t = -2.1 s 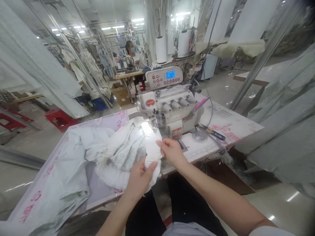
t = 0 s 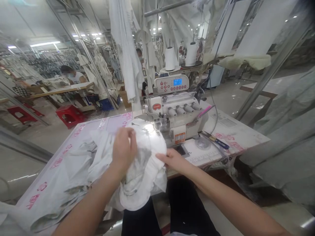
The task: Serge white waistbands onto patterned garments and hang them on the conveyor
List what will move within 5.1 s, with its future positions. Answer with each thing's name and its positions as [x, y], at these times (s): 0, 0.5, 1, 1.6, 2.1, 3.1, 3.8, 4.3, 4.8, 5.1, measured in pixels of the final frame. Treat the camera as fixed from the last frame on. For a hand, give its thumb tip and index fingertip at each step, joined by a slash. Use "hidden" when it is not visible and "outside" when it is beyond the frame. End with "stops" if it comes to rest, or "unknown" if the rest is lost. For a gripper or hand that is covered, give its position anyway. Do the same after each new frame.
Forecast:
pale patterned garment with white waistband: [129, 169] [123, 183] [124, 188] [129, 179] [125, 174] [124, 179] [128, 181] [124, 166] [115, 166] [119, 184]
left hand: [136, 136]/[137, 134] outside outside [134, 169]/[135, 167] [118, 140]/[119, 138] outside [134, 159]/[135, 161] [125, 126]/[126, 130] [154, 166]/[152, 169] outside
right hand: [155, 156]/[161, 164] [158, 200]/[163, 211] outside [162, 231]/outside [161, 192]/[172, 207] [158, 187]/[163, 197] outside [160, 180]/[168, 190] [155, 152]/[162, 158] [156, 185]/[163, 193]

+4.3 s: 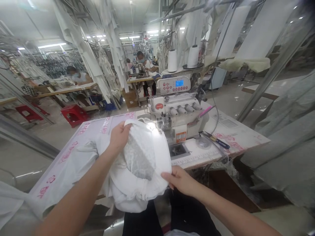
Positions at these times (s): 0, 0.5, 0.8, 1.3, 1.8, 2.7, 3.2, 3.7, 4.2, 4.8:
pale patterned garment with white waistband: [129, 161] [120, 160] [124, 176] [128, 174] [132, 174] [122, 156] [123, 175] [123, 177] [128, 161] [127, 151]
left hand: [129, 124]/[131, 127] [156, 162]/[155, 165] outside [152, 172]/[154, 169] [137, 154]/[131, 163] [155, 156]/[156, 160] unknown
right hand: [162, 174]/[169, 184] [158, 148]/[164, 155] [158, 178]/[164, 187] [164, 226]/outside [166, 214]/[177, 227] [157, 150]/[164, 155] [159, 210]/[160, 214] [158, 200]/[157, 204] [160, 191]/[166, 205] [156, 153]/[162, 162]

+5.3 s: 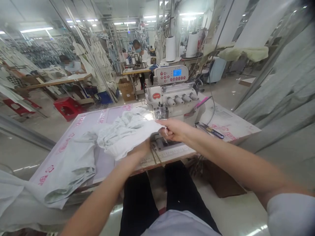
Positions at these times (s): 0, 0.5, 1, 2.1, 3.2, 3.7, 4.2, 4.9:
pale patterned garment with white waistband: [118, 138] [118, 139] [117, 139] [121, 158] [119, 139] [117, 142] [121, 141] [123, 143]
right hand: [155, 123]/[160, 128] [152, 136]/[157, 146] [154, 132]/[158, 140] [160, 194]/[168, 205] [155, 138]/[163, 145] stops

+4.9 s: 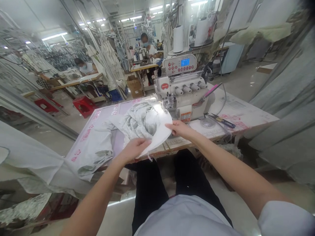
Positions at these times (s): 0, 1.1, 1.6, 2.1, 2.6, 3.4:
pale patterned garment with white waistband: [135, 128] [140, 142] [140, 133] [134, 121] [134, 128] [136, 122]
left hand: [152, 144]/[150, 152] [143, 134]/[145, 137] [139, 110]/[139, 116] [159, 125]/[159, 128] [150, 134]/[146, 128] [162, 133]/[161, 113]
right hand: [164, 125]/[171, 129] [171, 174]/[177, 184] [167, 143]/[172, 153] [163, 121]/[165, 129] [165, 142]/[170, 155] [162, 120]/[167, 130]

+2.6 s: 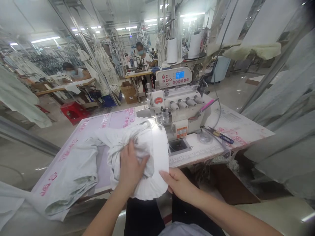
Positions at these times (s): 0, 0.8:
pale patterned garment with white waistband: [123, 151] [126, 144]
left hand: [143, 155]/[139, 148] [157, 156]/[155, 132]
right hand: [161, 173]/[166, 186] [157, 141]/[162, 152]

